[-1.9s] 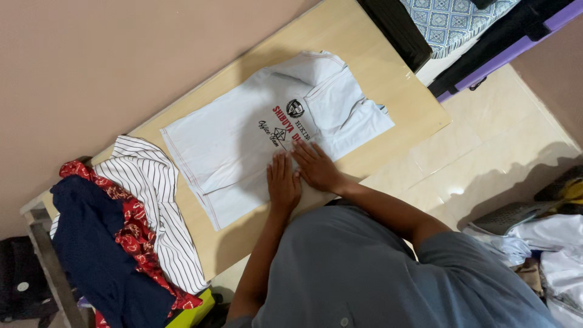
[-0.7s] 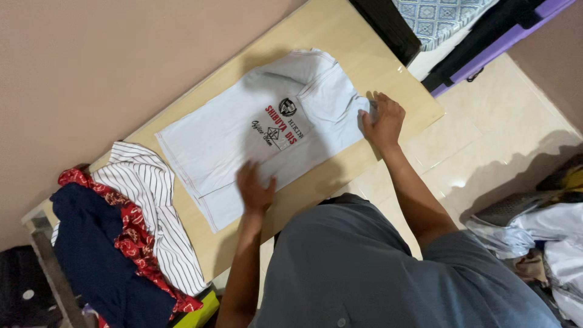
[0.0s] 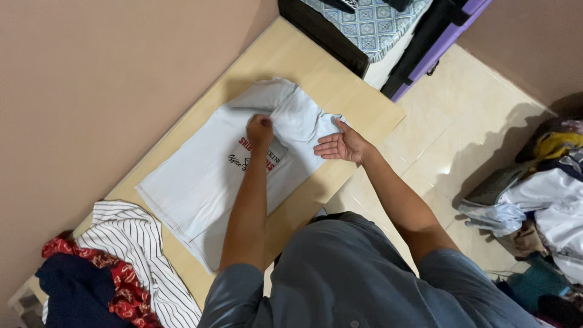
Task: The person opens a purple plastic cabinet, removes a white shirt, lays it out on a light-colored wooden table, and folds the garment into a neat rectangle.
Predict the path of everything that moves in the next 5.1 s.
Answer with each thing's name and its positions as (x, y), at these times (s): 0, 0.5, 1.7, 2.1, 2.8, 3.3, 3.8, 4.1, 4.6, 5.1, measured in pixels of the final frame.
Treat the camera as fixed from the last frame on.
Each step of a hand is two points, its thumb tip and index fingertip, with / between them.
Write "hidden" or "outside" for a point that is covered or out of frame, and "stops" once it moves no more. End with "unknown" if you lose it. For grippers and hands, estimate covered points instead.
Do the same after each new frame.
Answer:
left hand: (269, 117)/(267, 117) (261, 123)/(253, 119) (262, 212)/(235, 198) (229, 220)/(202, 212) (213, 243)/(206, 241) (206, 252)/(200, 244) (205, 257)/(203, 251) (209, 259)/(198, 247) (218, 263)/(203, 249) (209, 249)/(204, 252)
right hand: (338, 118)/(320, 142) (334, 125)/(326, 140) (254, 89)/(247, 64) (305, 141)/(306, 119) (305, 138)/(306, 112) (294, 169)/(305, 144) (337, 125)/(344, 117) (335, 116)/(341, 114) (336, 119)/(340, 113) (346, 119)/(350, 119)

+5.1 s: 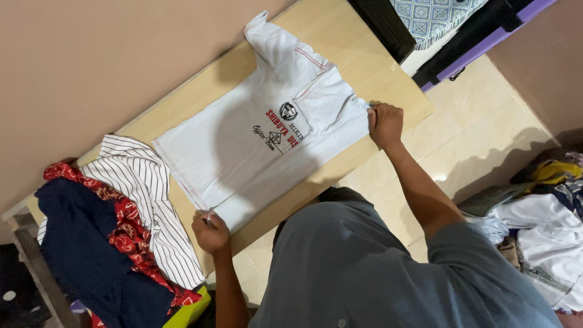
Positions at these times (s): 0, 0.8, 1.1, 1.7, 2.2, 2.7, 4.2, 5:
left hand: (212, 213)/(206, 215) (232, 208)/(215, 197) (241, 212)/(221, 201) (307, 110)/(291, 98) (298, 102)/(293, 100) (337, 142)/(344, 137) (327, 147)/(311, 128) (306, 168)/(288, 146)
right hand: (369, 111)/(373, 111) (371, 120)/(376, 115) (366, 128)/(370, 125) (348, 117)/(332, 131) (356, 112)/(331, 130) (365, 85)/(343, 111) (361, 109)/(362, 94) (336, 123)/(349, 98)

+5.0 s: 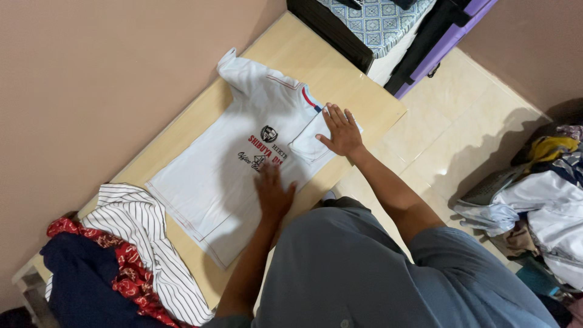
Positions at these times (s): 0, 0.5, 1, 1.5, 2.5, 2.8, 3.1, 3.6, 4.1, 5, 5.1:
white printed T-shirt: (246, 161) (245, 163) (246, 163) (249, 170) (252, 170) (258, 173) (256, 177) (253, 167) stops
left hand: (295, 183)/(274, 165) (234, 235)/(208, 222) (237, 235)/(212, 220) (215, 221)/(194, 212) (189, 158)/(173, 154) (242, 107)/(232, 100) (246, 95)/(242, 95) (246, 91)/(242, 86) (235, 85)/(233, 87) (224, 129)/(217, 113) (203, 151)/(198, 136)
right hand: (317, 136)/(326, 110) (310, 142)/(317, 118) (300, 166)/(307, 142) (297, 152)/(306, 131) (282, 78)/(287, 74) (274, 77)/(280, 73) (280, 76)/(284, 76) (280, 72)/(284, 72) (281, 74)/(285, 75) (274, 68)/(269, 67) (276, 68)/(271, 66)

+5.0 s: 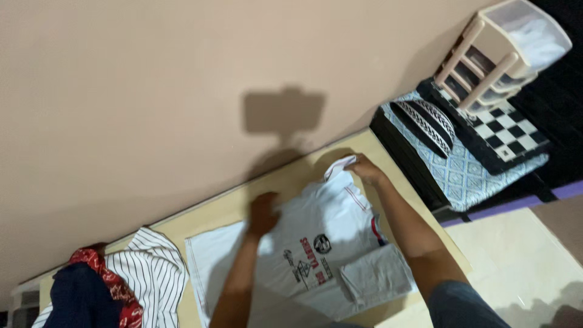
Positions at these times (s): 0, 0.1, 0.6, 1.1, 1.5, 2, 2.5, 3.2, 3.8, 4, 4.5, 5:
white printed T-shirt: (294, 260) (295, 265) (298, 277) (296, 293) (296, 297) (295, 287) (299, 286) (302, 285) (296, 286) (298, 281) (301, 285) (301, 295)
left hand: (279, 213)/(278, 196) (253, 228)/(253, 214) (202, 263)/(196, 256) (198, 315)/(197, 308) outside outside (245, 302)/(224, 286) (252, 307)/(224, 287) (347, 310)/(352, 293) (366, 290)/(373, 285) (351, 298)/(355, 295) (350, 325)/(353, 311)
right hand: (343, 169)/(338, 166) (346, 170)/(341, 167) (363, 189)/(358, 190) (399, 247)/(393, 246) (406, 267)/(398, 264) (414, 282)/(400, 272) (374, 209)/(381, 214) (380, 213)/(388, 216) (389, 279)/(402, 267) (397, 276)/(412, 267) (412, 288)/(410, 281) (391, 264)/(398, 261)

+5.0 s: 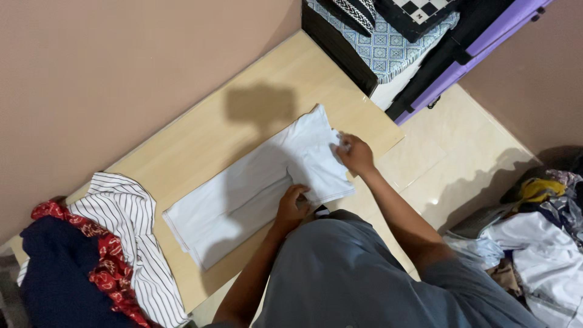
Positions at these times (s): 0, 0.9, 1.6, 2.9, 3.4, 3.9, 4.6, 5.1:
white printed T-shirt: (261, 187) (265, 178) (265, 180) (264, 176) (262, 177) (270, 178) (263, 179) (268, 178)
left hand: (306, 203)/(307, 190) (227, 196)/(203, 191) (189, 235)/(187, 233) (220, 189)/(194, 179) (218, 194)/(185, 185) (330, 185)/(331, 172) (286, 145)/(283, 143) (284, 148)/(277, 140)
right hand: (335, 145)/(341, 143) (324, 98)/(329, 104) (311, 173)/(309, 168) (281, 140)/(284, 120) (300, 121)/(315, 95) (343, 194)/(343, 168) (334, 117)/(329, 119) (327, 115)/(328, 119)

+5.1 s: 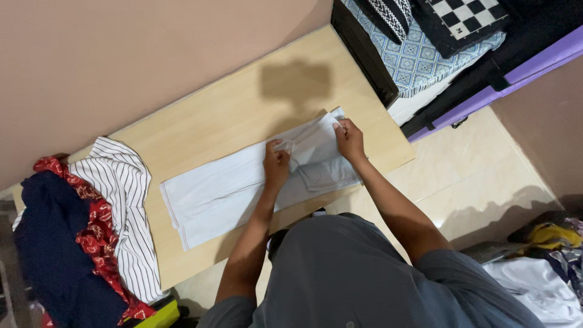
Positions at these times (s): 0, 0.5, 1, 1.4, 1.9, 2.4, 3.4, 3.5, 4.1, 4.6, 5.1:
white printed T-shirt: (264, 179) (261, 178) (261, 176) (259, 178) (263, 179) (265, 179) (260, 172) (257, 172) (256, 154) (259, 157) (260, 164)
left hand: (286, 152)/(280, 142) (292, 155)/(288, 150) (293, 159)/(290, 141) (292, 166)/(288, 140) (305, 158)/(300, 139) (292, 176)/(273, 151) (209, 198)/(170, 180) (208, 198)/(169, 181) (208, 225)/(197, 209) (197, 228)/(197, 212) (203, 241)/(209, 231)
right hand: (335, 125)/(336, 129) (335, 127)/(336, 126) (338, 135)/(330, 122) (335, 142)/(331, 121) (313, 150)/(313, 128) (310, 154)/(318, 130) (275, 182)/(295, 160) (275, 180)/(294, 156) (253, 167)/(264, 143) (261, 244)/(245, 226) (272, 251)/(260, 241)

